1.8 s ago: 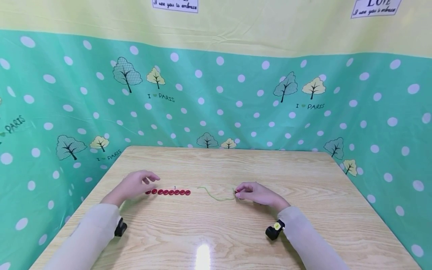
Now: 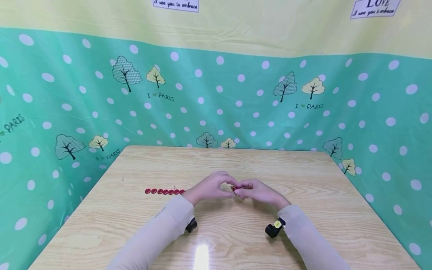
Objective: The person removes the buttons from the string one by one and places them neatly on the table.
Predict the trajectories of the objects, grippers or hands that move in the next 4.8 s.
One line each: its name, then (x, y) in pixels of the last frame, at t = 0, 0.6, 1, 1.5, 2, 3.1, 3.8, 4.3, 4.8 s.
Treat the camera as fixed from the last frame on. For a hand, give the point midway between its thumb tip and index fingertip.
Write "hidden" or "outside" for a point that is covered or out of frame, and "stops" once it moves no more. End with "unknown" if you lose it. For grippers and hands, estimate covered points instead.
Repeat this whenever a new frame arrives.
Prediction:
red button: (234, 189) (233, 191) (232, 191) (228, 189) (223, 185) (199, 178) (184, 173) (174, 171) (165, 171)
green string: (236, 198) hidden hidden hidden (229, 194) (219, 187) (213, 184) (213, 184) (216, 200)
left hand: (234, 193) (234, 196) (233, 196) (229, 193) (223, 188) (199, 182) (183, 176) (173, 173) (163, 173)

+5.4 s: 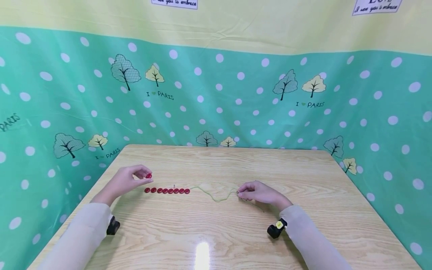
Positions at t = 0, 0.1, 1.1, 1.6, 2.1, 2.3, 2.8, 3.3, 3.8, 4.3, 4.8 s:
red button: (149, 176) (146, 179) (142, 189) stops
green string: (216, 200) (216, 200) (217, 200) (216, 200) (216, 200) (217, 201) (217, 200) (229, 192) (233, 193) (236, 194) (240, 194)
left hand: (147, 179) (144, 181) (140, 192) (140, 192) (147, 183) (163, 182) (203, 188) (230, 193) (237, 196) (237, 193) (232, 189)

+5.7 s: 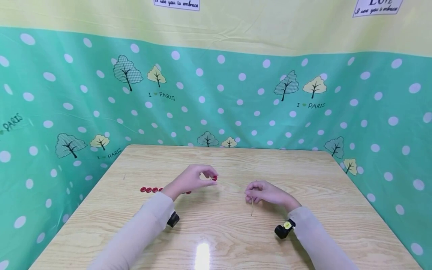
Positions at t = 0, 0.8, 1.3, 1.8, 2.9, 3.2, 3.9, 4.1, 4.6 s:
red button: (215, 178) (190, 173) (179, 172) (172, 171) (138, 183) (136, 189) stops
green string: (235, 189) (231, 188) (232, 188) (232, 198) stops
left hand: (214, 182) (189, 176) (178, 175) (172, 173) (137, 186) (134, 192) (135, 192) (135, 192) (140, 185)
right hand: (245, 195) (248, 195) (251, 196) (251, 196) (251, 196) (251, 195) (251, 195) (251, 195) (255, 193)

